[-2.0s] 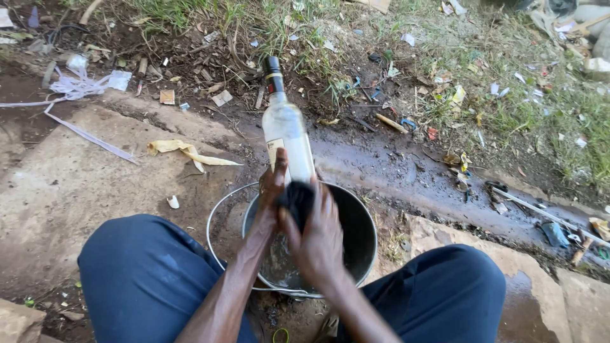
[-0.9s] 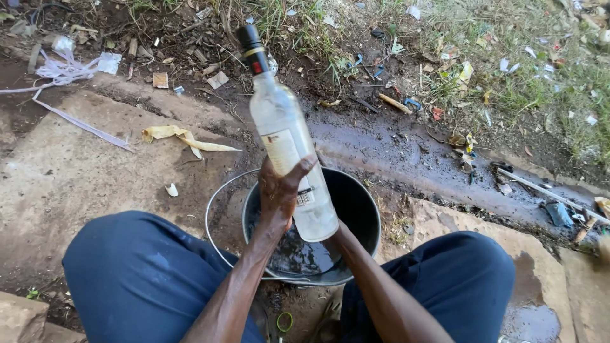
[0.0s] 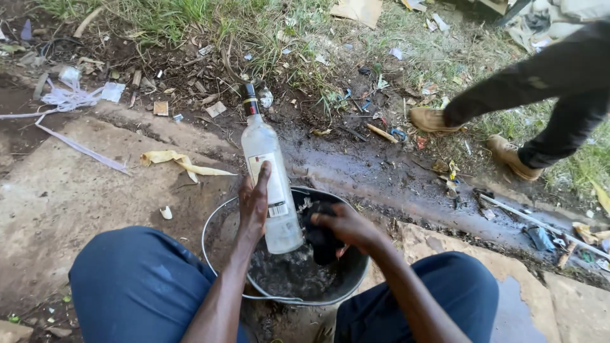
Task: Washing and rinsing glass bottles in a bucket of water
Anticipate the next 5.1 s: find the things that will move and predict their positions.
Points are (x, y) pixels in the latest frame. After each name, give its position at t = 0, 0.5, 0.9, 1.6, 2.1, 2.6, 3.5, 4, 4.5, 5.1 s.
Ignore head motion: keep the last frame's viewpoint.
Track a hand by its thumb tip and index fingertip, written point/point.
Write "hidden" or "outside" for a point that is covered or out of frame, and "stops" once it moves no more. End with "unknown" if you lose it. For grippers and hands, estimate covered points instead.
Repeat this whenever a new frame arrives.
clear glass vodka bottle with black cap: (269, 179) (293, 181) (302, 195) (326, 211) (314, 221) (289, 194) (278, 206) (271, 214) (277, 218) (309, 230)
black washing cloth: (322, 233) (294, 213) (301, 195) (351, 149) (354, 154) (304, 216) hidden hidden (311, 212) (310, 191)
left hand: (278, 155)/(260, 170) (298, 185)/(304, 180) (303, 183)/(310, 175) (340, 211)/(324, 189) (335, 229)/(330, 196) (312, 166)/(295, 160) (261, 150)/(257, 155) (305, 189)/(290, 194) (298, 198)/(286, 201) (317, 229)/(311, 217)
right hand: (304, 219)/(316, 224) (274, 226)/(309, 183) (289, 194)/(296, 170) (335, 119)/(338, 123) (351, 102)/(324, 123) (317, 174)/(298, 189) (323, 216)/(305, 223) (292, 271)/(300, 268) (295, 229)/(307, 232) (294, 193)/(298, 192)

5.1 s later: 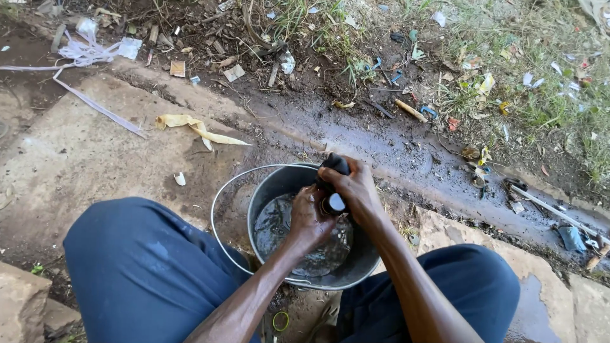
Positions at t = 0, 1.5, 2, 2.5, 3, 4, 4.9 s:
clear glass vodka bottle with black cap: (326, 212) (326, 203) (297, 200) (293, 195) (315, 199) (295, 182) (371, 224)
black washing cloth: (333, 171) (336, 230) (320, 240) (313, 249) (298, 180) (341, 221) hidden
left hand: (335, 211)/(330, 198) (322, 181)/(320, 175) (304, 170)/(296, 168) (307, 179)/(296, 166) (300, 148)/(294, 143) (252, 116)/(268, 122) (326, 163)/(311, 183)
right hand: (315, 173)/(319, 172) (321, 187)/(316, 203) (311, 214)/(322, 216) (308, 235)/(309, 235) (294, 196)/(298, 178) (349, 187)/(331, 189) (311, 226)/(324, 197)

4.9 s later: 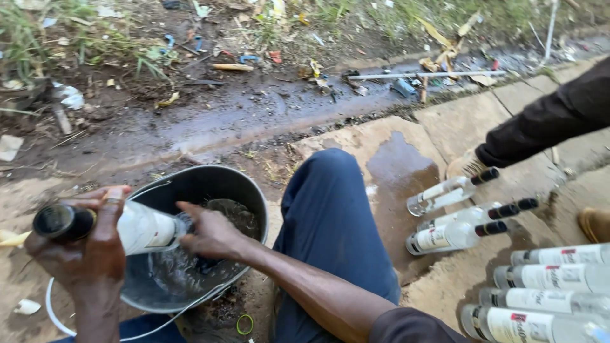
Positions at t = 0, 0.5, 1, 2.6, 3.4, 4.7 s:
clear glass vodka bottle with black cap: (133, 227) (161, 209) (320, 60) (439, 207) (435, 203) (435, 203)
left hand: (113, 187)/(110, 217) (149, 186)/(129, 173) (146, 187)/(143, 180) unknown
right hand: (180, 242)/(177, 206) (143, 240)/(154, 177) (293, 61)/(332, 32) (429, 198)/(455, 217) (385, 173)/(380, 176) (187, 227)/(188, 212)

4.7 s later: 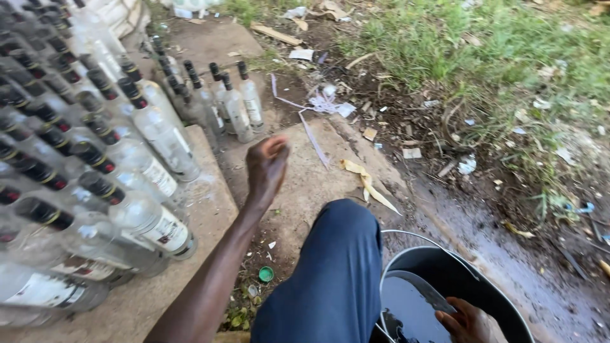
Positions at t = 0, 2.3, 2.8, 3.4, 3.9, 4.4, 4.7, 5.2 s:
clear glass vodka bottle with black cap: hidden (390, 141) (466, 281) (408, 265) (431, 277) (440, 277) (437, 283) (431, 274)
black washing cloth: (407, 335) (407, 335) (407, 335) (407, 335) hidden hidden hidden (440, 298)
left hand: (290, 145)/(290, 138) (393, 142)/(390, 137) (539, 288)/(525, 271) (417, 233)/(409, 238) (453, 262)/(440, 256) (466, 283)/(450, 261) (458, 284)/(446, 270) (448, 263)/(440, 260)
right hand: (437, 308)/(445, 302) (491, 287)/(500, 285) (488, 315)/(460, 314) (455, 312)/(435, 319) (395, 316)/(397, 321) (382, 317)/(382, 317) (402, 334)/(402, 337) (429, 306)/(434, 301)

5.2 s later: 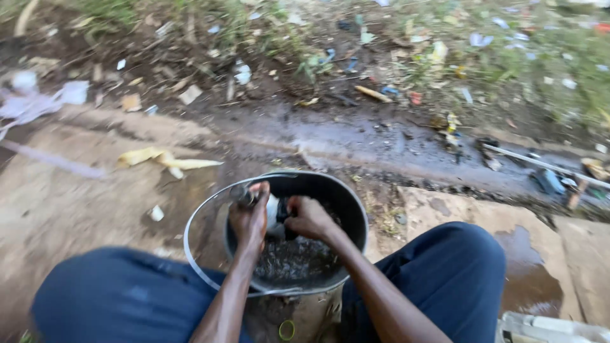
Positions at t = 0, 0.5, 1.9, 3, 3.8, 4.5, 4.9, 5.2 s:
clear glass vodka bottle with black cap: (265, 208) (276, 211) (252, 204) (264, 219) (259, 222) (272, 218) (284, 213) (290, 231)
black washing cloth: (286, 215) (288, 209) (269, 207) hidden (263, 216) (284, 206) (301, 202) (326, 239)
left hand: (269, 188)/(264, 190) (277, 180)/(275, 187) (254, 178)/(245, 178) (278, 209)/(274, 204) (259, 188)/(271, 191) (286, 205)/(274, 207) (280, 191)/(279, 198) (280, 187)/(279, 192)
right hand: (284, 228)/(286, 219) (280, 185)/(286, 189) (266, 207)/(267, 187) (309, 234)/(314, 236) (261, 210)/(263, 194) (290, 188)/(284, 203) (305, 197)/(303, 200) (308, 211)/(303, 218)

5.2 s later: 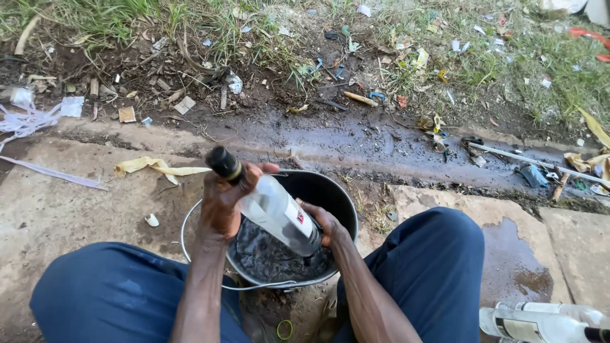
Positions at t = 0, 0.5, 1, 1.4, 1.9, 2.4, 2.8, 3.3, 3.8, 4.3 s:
clear glass vodka bottle with black cap: (274, 210) (238, 191) (254, 203) (258, 186) (243, 201) (251, 201) (248, 204) (276, 215) (284, 211) (289, 188)
black washing cloth: (315, 229) (274, 212) (287, 210) (295, 246) (299, 237) (288, 220) (274, 197) (254, 163) (258, 127) (293, 107)
left hand: (263, 169)/(263, 175) (253, 162)/(207, 159) (260, 163)/(227, 158) (243, 161)/(221, 141) (259, 181)/(215, 177) (260, 169)/(226, 164) (237, 159)/(222, 167) (254, 170)/(251, 166) (287, 167)/(279, 166) (306, 198)/(294, 173)
right hand: (296, 202)/(292, 210) (277, 180)/(275, 195) (288, 185)/(281, 194) (306, 186)/(291, 196) (280, 209)/(289, 212) (292, 214)/(295, 218) (269, 180)/(282, 198) (238, 171)/(255, 153) (240, 136)/(246, 119) (269, 112)/(273, 94)

